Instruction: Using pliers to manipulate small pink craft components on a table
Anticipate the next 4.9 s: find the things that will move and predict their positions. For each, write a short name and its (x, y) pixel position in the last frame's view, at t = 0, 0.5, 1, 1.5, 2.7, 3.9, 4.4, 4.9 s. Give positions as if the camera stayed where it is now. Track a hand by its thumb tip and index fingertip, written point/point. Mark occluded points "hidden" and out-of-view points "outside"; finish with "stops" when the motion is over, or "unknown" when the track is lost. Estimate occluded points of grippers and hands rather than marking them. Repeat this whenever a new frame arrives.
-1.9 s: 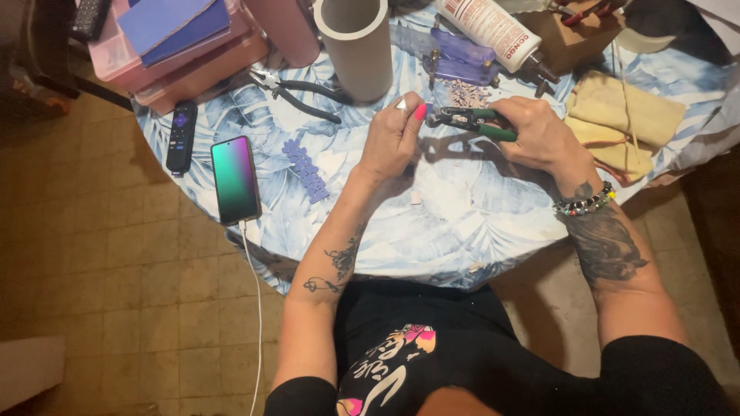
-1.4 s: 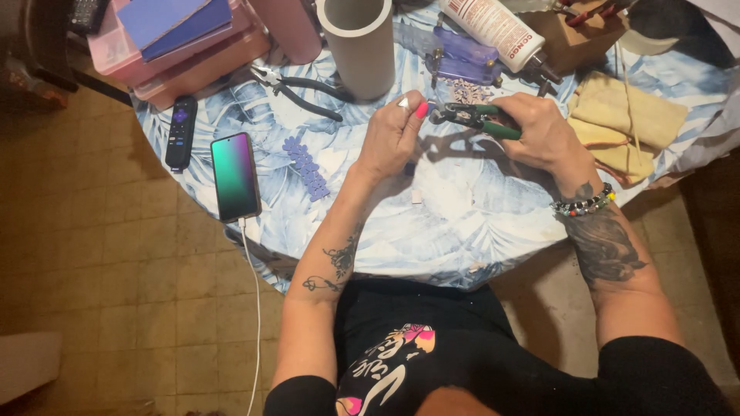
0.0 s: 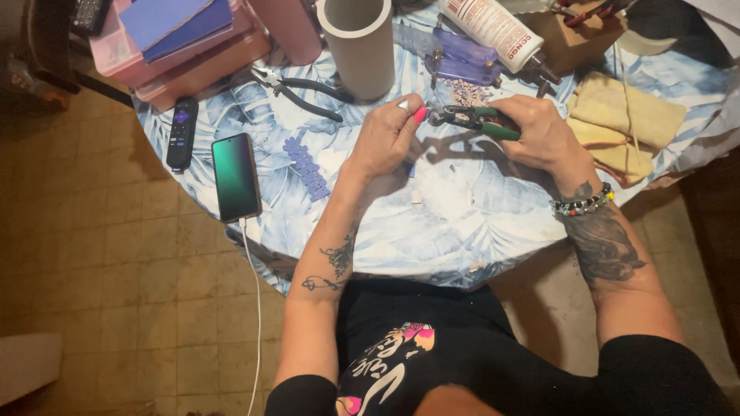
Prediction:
green-handled tile nippers: (474, 119) (473, 120) (473, 123) (473, 123) (474, 123) (487, 103) (498, 122) (496, 119)
small blue mosaic tile: (428, 112) (428, 114) (429, 118) (429, 119) (428, 119) (437, 119) (453, 129) (460, 138)
left hand: (421, 112)/(418, 123) (422, 116)/(416, 126) (423, 118)/(419, 126) (423, 118)/(418, 127) (421, 120)/(417, 129) (432, 122)/(432, 133) (448, 130)/(444, 147) (453, 127)/(448, 147)
right hand: (486, 128)/(486, 113) (486, 133)/(487, 110) (487, 134)/(485, 112) (483, 132)/(487, 113) (488, 130)/(492, 120) (482, 121)/(487, 101) (457, 142)/(470, 136) (461, 145)/(469, 135)

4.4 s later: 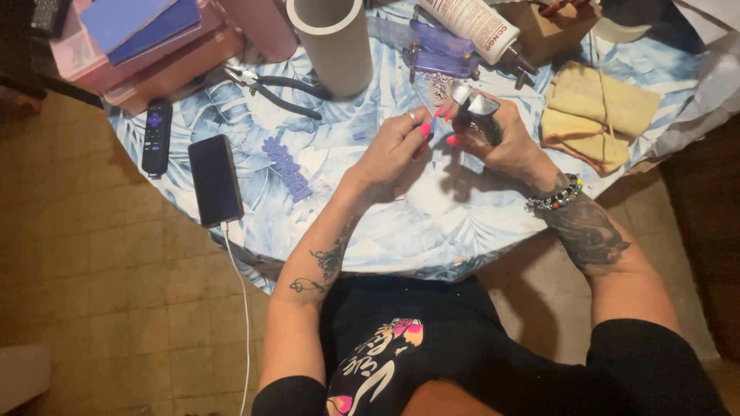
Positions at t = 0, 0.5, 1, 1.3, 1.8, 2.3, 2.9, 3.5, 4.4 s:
green-handled tile nippers: (478, 116) (477, 113) (471, 119) (470, 111) (466, 104) (448, 110) (445, 116) stops
small blue mosaic tile: (434, 124) (441, 132) (442, 130) (444, 126) (420, 114) (393, 100) (399, 106) stops
left hand: (429, 124)/(426, 142) (434, 122)/(430, 142) (439, 115)/(438, 141) (437, 119)/(437, 143) (413, 100)/(409, 130) (387, 96)/(373, 122) stops
right hand: (438, 137)/(451, 131) (442, 139)/(450, 129) (439, 143)/(452, 121) (439, 139)/(448, 113) (454, 117)/(455, 104) (464, 127)/(459, 101) (462, 129)/(455, 109) (468, 129)/(459, 115) (467, 125)/(469, 119)

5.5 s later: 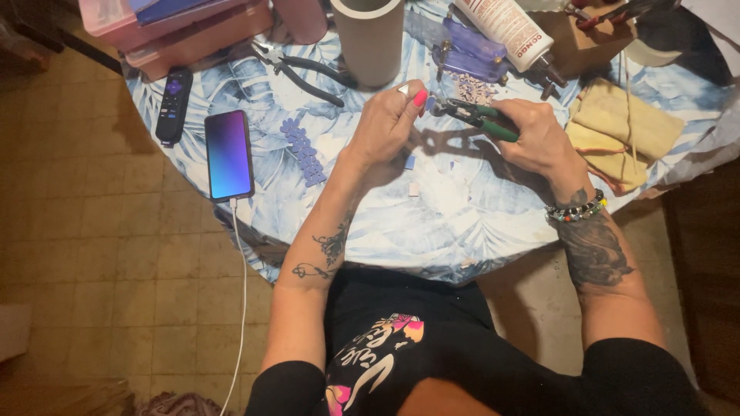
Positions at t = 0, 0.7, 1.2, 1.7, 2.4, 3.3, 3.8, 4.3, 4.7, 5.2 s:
left hand: (422, 95)/(420, 114) (429, 100)/(424, 111) (429, 100)/(423, 110) (431, 99)/(425, 113) (427, 106)/(421, 113) (424, 106)/(421, 115) (425, 113)/(423, 119) (423, 118)/(422, 124) (424, 102)/(421, 115) (425, 97)/(422, 111)

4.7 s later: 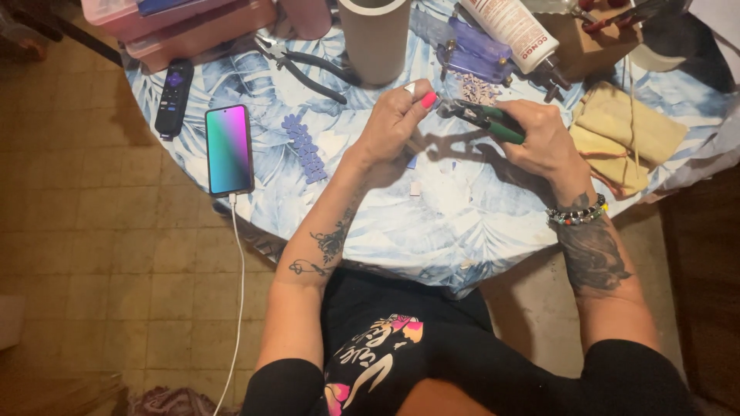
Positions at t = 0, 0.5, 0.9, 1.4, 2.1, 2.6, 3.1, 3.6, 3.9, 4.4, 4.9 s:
green-handled tile nippers: (481, 118) (479, 118) (480, 118) (480, 118) (481, 117) (499, 94) (525, 107) (514, 111) (513, 114) (514, 121) (495, 107)
small blue mosaic tile: (438, 103) (438, 102) (438, 102) (440, 103) (440, 102) (451, 108) (476, 121) (479, 121) (478, 123) (476, 133) (434, 88)
left hand: (430, 101)/(426, 114) (431, 97)/(428, 111) (432, 93)/(415, 113) (433, 94)/(417, 113) (433, 93)/(415, 114) (445, 103)/(439, 122) (476, 112)/(480, 130) (473, 118)/(478, 135) (478, 116)/(482, 134) (474, 123)/(461, 153) (430, 85)/(435, 104)
right hand: (492, 133)/(490, 112) (493, 137)/(492, 113) (492, 133)/(489, 113) (502, 133)/(493, 116) (503, 137)/(493, 110) (508, 117)/(511, 109) (477, 129)/(491, 123) (476, 127)/(491, 121) (481, 122)/(495, 122) (482, 128)/(488, 125) (492, 123)/(499, 101)

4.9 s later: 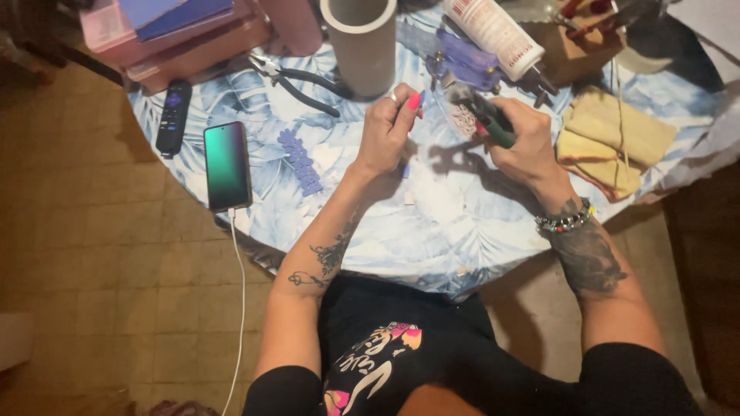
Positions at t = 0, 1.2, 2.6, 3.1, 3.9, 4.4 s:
green-handled tile nippers: (483, 114) (464, 120) (467, 124) stops
right hand: (481, 130)/(487, 108) (475, 138)/(477, 120) (478, 136)/(479, 122) (475, 137)/(475, 117) (478, 133)/(481, 127) (479, 134)/(481, 118)

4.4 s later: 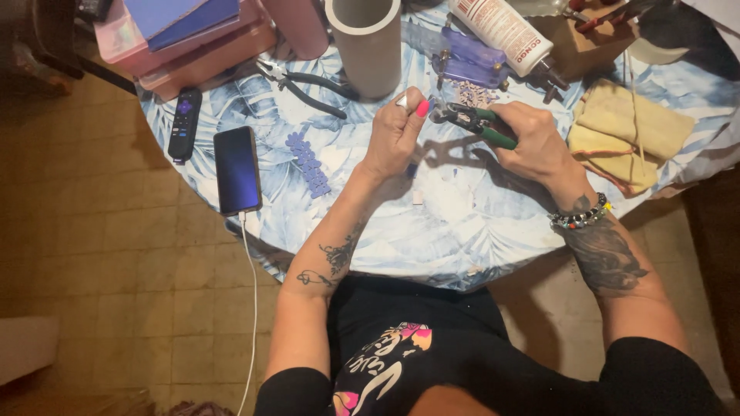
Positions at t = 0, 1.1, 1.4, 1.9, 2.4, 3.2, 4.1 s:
green-handled tile nippers: (475, 121) (476, 123) (476, 123) (476, 124) (476, 124) (494, 108) (477, 126)
small blue mosaic tile: (431, 104) (432, 108) (433, 107) (434, 108) (433, 109) (444, 119) (433, 123)
left hand: (423, 104)/(419, 123) (425, 108)/(420, 125) (426, 109)/(421, 126) (427, 109)/(421, 126) (426, 111)/(421, 127) (438, 118)/(430, 134) (428, 120)/(415, 141)

